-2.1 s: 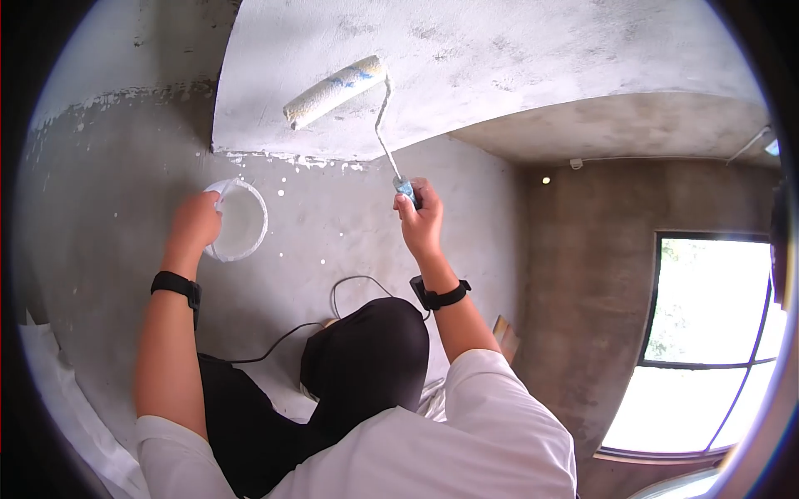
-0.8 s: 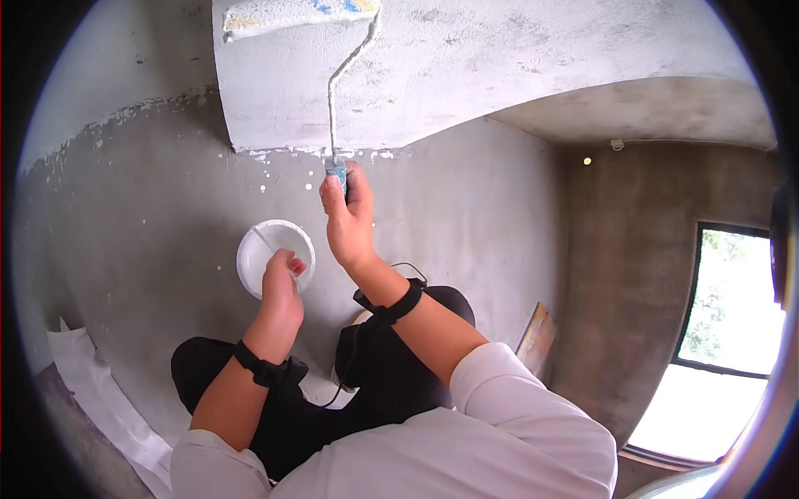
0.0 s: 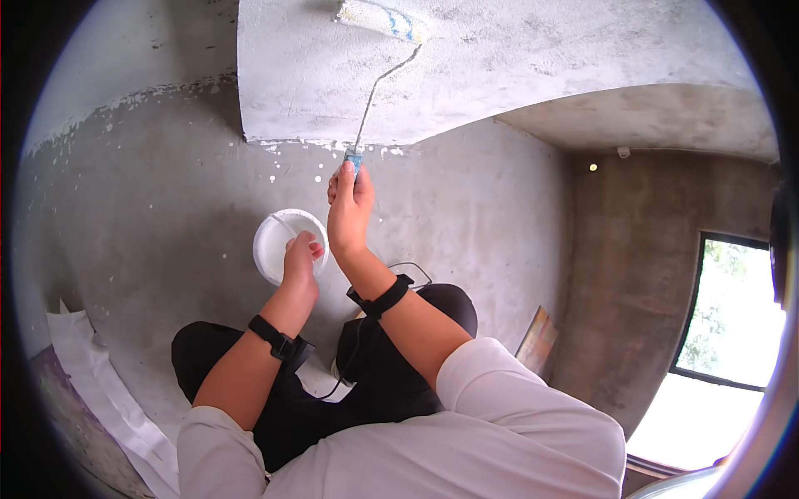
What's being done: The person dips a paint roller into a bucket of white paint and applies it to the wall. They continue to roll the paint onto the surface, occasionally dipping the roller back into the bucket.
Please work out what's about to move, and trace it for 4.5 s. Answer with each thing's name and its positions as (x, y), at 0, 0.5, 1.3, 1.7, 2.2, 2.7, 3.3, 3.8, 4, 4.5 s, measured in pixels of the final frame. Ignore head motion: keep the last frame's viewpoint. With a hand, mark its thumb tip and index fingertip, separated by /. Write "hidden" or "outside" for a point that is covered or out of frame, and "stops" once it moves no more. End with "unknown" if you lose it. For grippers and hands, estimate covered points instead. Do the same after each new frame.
paint roller with blue handle: (381, 20) (381, 25) (374, 36) (370, 40) hidden hidden hidden (361, 59) (360, 61) hidden

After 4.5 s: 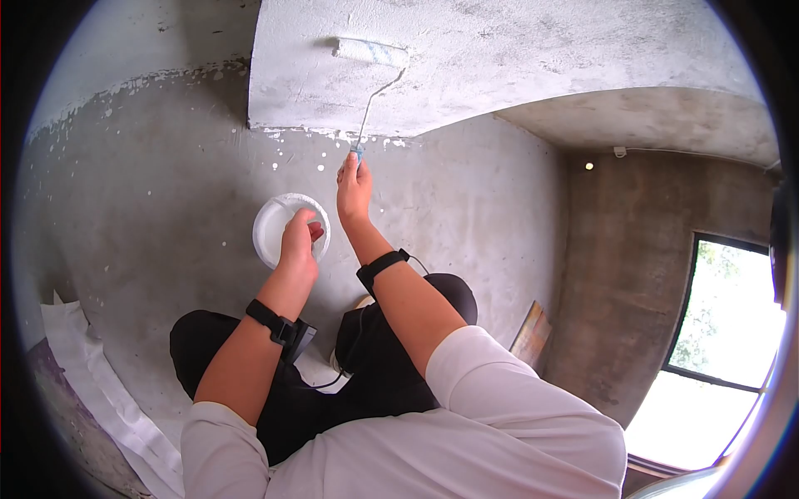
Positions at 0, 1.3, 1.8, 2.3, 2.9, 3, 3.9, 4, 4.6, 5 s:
paint roller with blue handle: hidden (363, 63) (360, 68) (359, 73) (355, 78) (355, 78) (352, 85) (352, 86) (348, 90) (346, 96)

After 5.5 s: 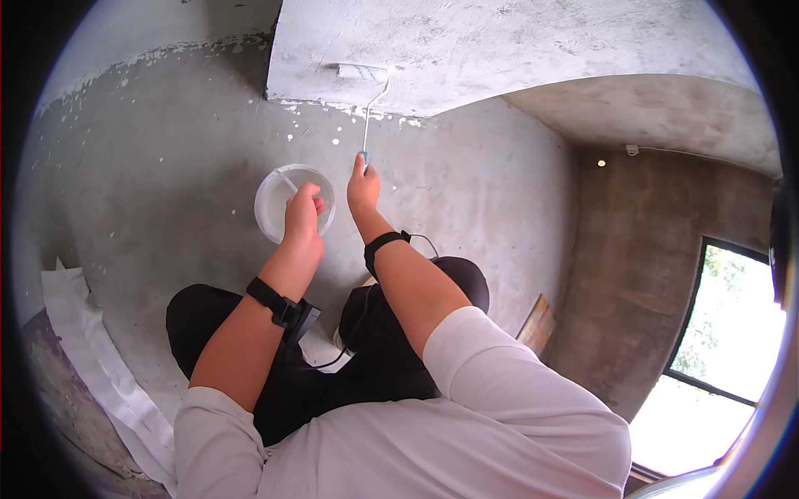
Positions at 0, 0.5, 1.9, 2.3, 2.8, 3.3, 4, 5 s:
paint roller with blue handle: (362, 72) (361, 76) (351, 97) (348, 103) (348, 102) (355, 94) hidden (351, 91)
right hand: (361, 153)/(355, 174) (357, 155)/(351, 174) (348, 162)/(343, 182) stops

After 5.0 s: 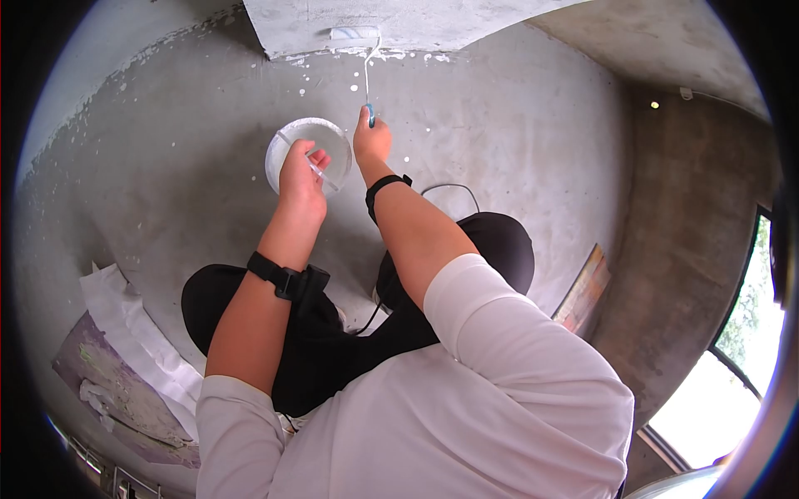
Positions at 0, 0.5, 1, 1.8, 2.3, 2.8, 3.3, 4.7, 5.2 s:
paint roller with blue handle: (355, 32) (354, 30) (351, 31) (351, 26) (357, 4) outside hidden outside outside
white paint bucket: (308, 157) (307, 159) (307, 159) (307, 159) (306, 160) (301, 160) (309, 145) (294, 147) (297, 144)
left hand: (311, 141)/(311, 143) (312, 140)/(312, 143) (312, 141)/(313, 143) (311, 141)/(313, 146) (314, 140)/(315, 145) (317, 137)/(321, 140) (317, 129)/(323, 133) (304, 125)/(309, 128) (305, 124)/(311, 129)
right hand: (364, 108)/(364, 130) (362, 106)/(361, 128) (361, 106)/(360, 128) (359, 106)/(357, 128) (363, 94)/(361, 117) (373, 35)/(364, 61) outside outside/(456, 15) (458, 24)/(468, 38)

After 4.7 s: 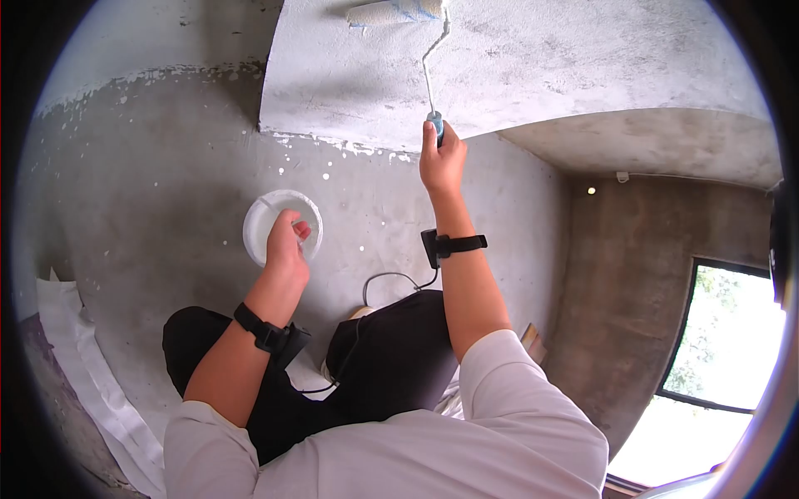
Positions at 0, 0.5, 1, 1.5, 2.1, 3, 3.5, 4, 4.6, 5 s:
paint roller with blue handle: (396, 12) (407, 49) (422, 83) (421, 86) (366, 14) (381, 53) (402, 92) (400, 94) (362, 42) (304, 33)
right hand: (425, 122)/(433, 139) (432, 144)/(436, 156) (445, 164)/(448, 173) (441, 166)/(443, 174) (412, 119)/(419, 135) (410, 140)/(418, 153) (426, 167)/(430, 176) (427, 169)/(431, 176) (402, 137)/(409, 151) (382, 127)/(392, 142)

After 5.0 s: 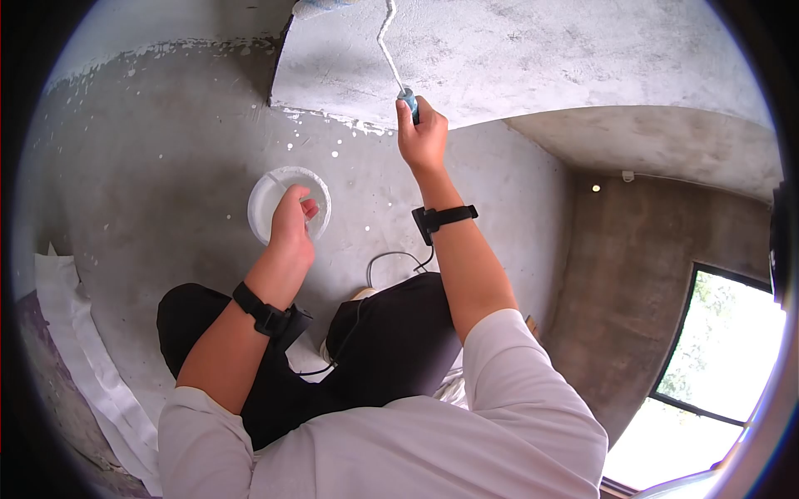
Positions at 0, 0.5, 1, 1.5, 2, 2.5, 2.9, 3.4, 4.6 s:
paint roller with blue handle: (327, 5) (355, 7) (378, 35) (403, 71) (418, 90) (405, 84) (335, 53) (291, 86) (387, 97)
right hand: (401, 101)/(409, 117) (404, 102)/(412, 120) (413, 119)/(421, 133) (432, 142)/(436, 152) (441, 160)/(446, 169) (441, 155)/(447, 166) (411, 115)/(426, 125) (379, 126)/(399, 135) (446, 156)/(456, 161)

